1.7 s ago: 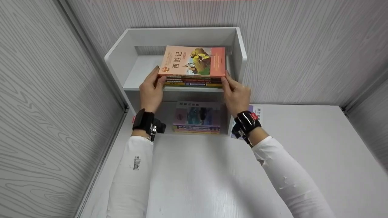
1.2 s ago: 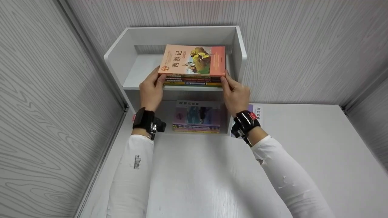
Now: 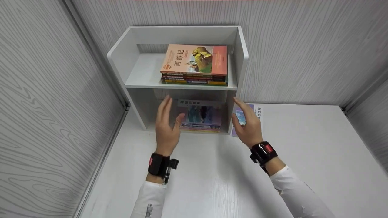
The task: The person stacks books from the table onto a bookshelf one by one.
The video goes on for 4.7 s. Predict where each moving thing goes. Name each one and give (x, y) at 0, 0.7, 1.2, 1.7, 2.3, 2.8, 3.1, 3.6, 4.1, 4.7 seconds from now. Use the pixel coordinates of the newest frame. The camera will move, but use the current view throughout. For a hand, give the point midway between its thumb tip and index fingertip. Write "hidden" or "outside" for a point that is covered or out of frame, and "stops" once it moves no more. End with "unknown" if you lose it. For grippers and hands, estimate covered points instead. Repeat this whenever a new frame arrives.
purple and white book: (247, 119) (247, 119) (249, 120) (251, 121) (254, 124) (257, 123) (260, 122) (264, 125) (268, 130) (265, 137)
left hand: (175, 103) (216, 167) (220, 176) (219, 174) (217, 173) (213, 171) (212, 169) (210, 163) (209, 156) (209, 137)
right hand: (231, 104) (244, 129) (247, 132) (246, 133) (251, 135) (258, 134) (264, 133) (274, 136) (279, 145) (270, 155)

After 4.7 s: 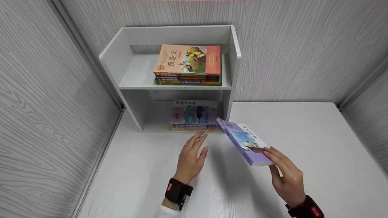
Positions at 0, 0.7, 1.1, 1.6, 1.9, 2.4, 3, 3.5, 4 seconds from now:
purple and white book: (245, 141) (226, 157) (224, 154) (222, 144) (220, 138) (218, 142) (210, 144) (202, 138) (195, 126)
left hand: (205, 138) (199, 129) (197, 134) (192, 133) (189, 131) (186, 136) (186, 141) (181, 139) (175, 127)
right hand: (265, 154) (243, 164) (245, 157) (249, 137) (253, 131) (246, 138) (230, 148) (221, 142) (213, 128)

